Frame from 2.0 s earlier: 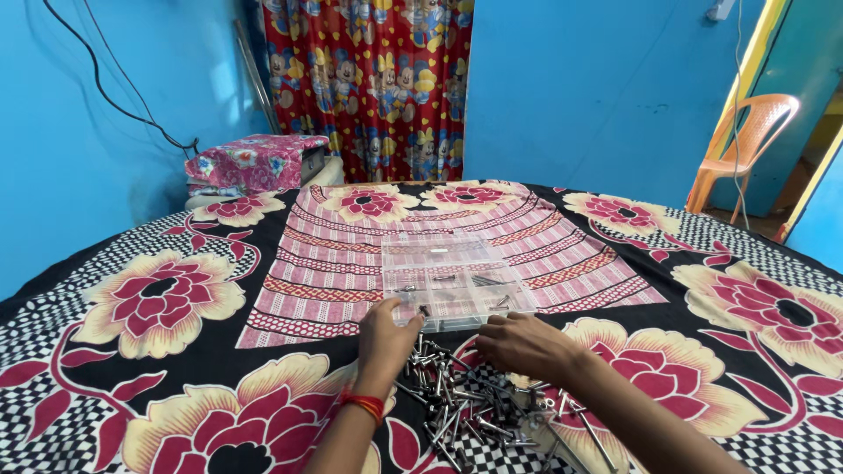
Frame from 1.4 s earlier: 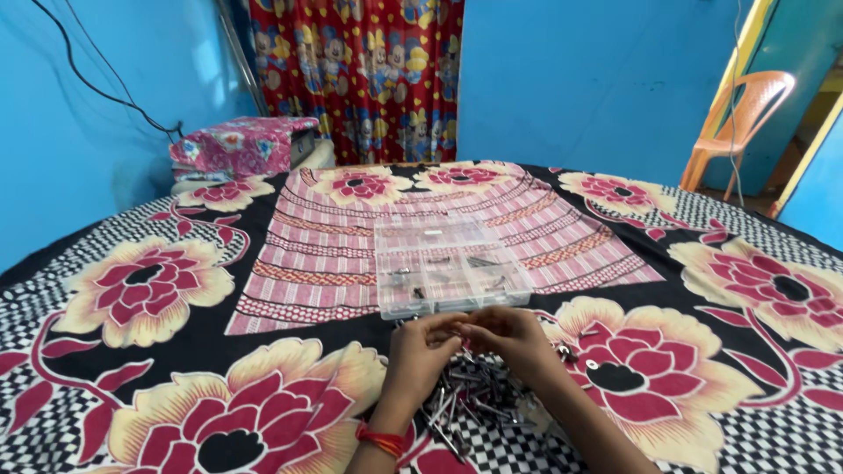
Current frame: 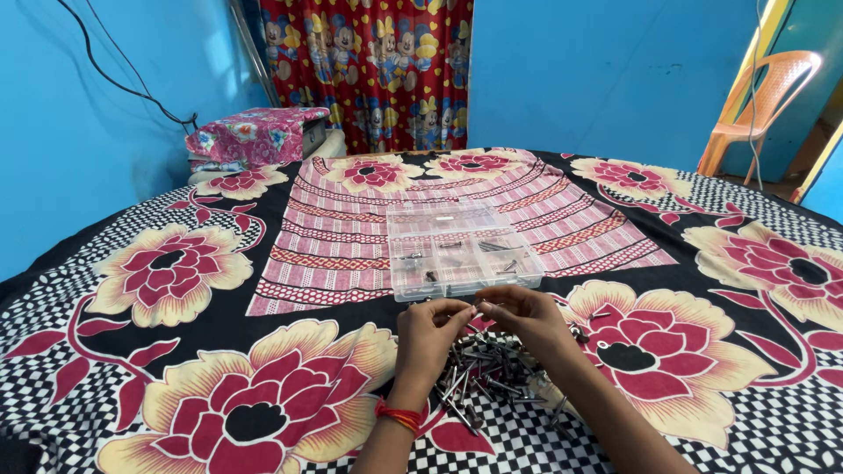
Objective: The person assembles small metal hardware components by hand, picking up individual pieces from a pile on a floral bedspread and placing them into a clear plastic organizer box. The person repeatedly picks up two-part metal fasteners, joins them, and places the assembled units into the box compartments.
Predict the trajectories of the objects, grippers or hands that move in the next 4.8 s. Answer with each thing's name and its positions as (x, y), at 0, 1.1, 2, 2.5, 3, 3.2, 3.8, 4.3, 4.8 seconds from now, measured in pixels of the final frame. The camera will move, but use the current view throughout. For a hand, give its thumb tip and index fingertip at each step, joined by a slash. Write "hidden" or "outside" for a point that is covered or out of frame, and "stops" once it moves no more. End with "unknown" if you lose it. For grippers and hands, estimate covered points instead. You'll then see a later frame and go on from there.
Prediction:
thin silver bolt: (476, 307) (476, 306) (463, 309) (520, 253) (504, 273) (506, 271) hidden hidden hidden
left hand: (471, 311)/(471, 308) (477, 315)/(475, 309) (461, 291)/(454, 312) (445, 288)/(442, 301) (424, 277)/(423, 289) (425, 268)/(417, 274) (421, 291)/(396, 259) (443, 289)/(414, 262) (463, 270)/(442, 250)
right hand: (485, 307)/(479, 297) (484, 311)/(481, 298) (471, 321)/(468, 316) (527, 260)/(530, 255) (517, 271)/(519, 266) (515, 267)/(515, 263) (559, 258)/(558, 254) (575, 279)/(569, 271) (580, 334)/(569, 333)

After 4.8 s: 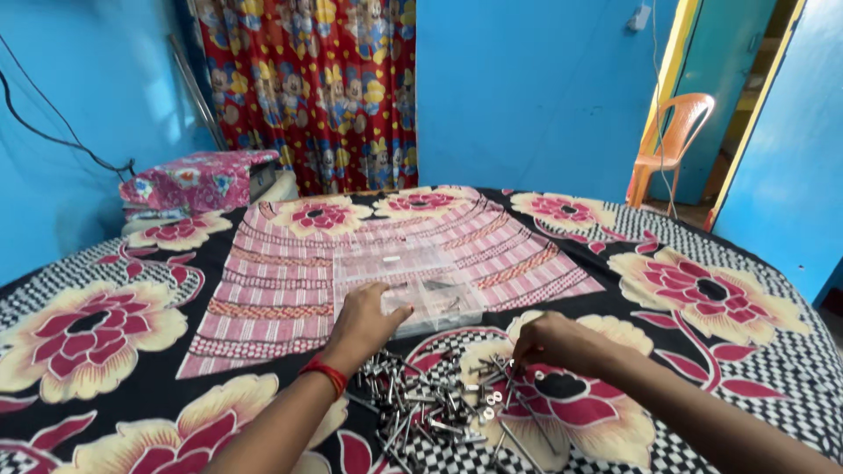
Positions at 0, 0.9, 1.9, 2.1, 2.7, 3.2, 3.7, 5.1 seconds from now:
thin silver bolt: hidden hidden hidden (496, 353) (435, 334) (429, 338) stops
small metal nut: hidden (447, 319) (425, 343) stops
left hand: (409, 308)/(388, 288) (447, 320)/(443, 317) (421, 344)/(423, 336) (422, 345)/(422, 335) (419, 349)/(419, 335) (418, 351)/(419, 336) (421, 352)/(421, 339) (420, 349)/(422, 342)
right hand: (526, 365)/(515, 365) (471, 329)/(464, 326) (504, 354)/(496, 348) (499, 356)/(497, 349) (453, 334)/(445, 318) (447, 344)/(438, 330) (445, 347)/(436, 334) (442, 352)/(437, 340)

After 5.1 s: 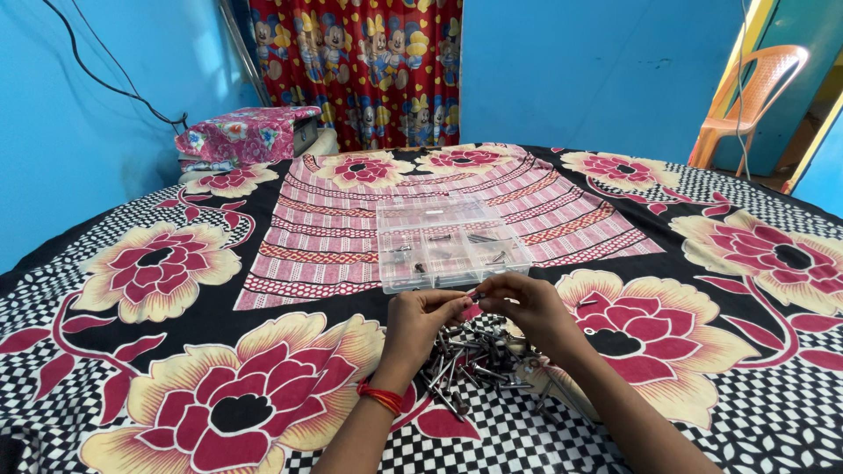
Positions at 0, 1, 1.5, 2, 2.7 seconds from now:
right hand: (485, 305)/(480, 294) (487, 298)/(479, 302) (483, 295)/(475, 309) (502, 272)/(482, 298) (507, 272)/(481, 286)

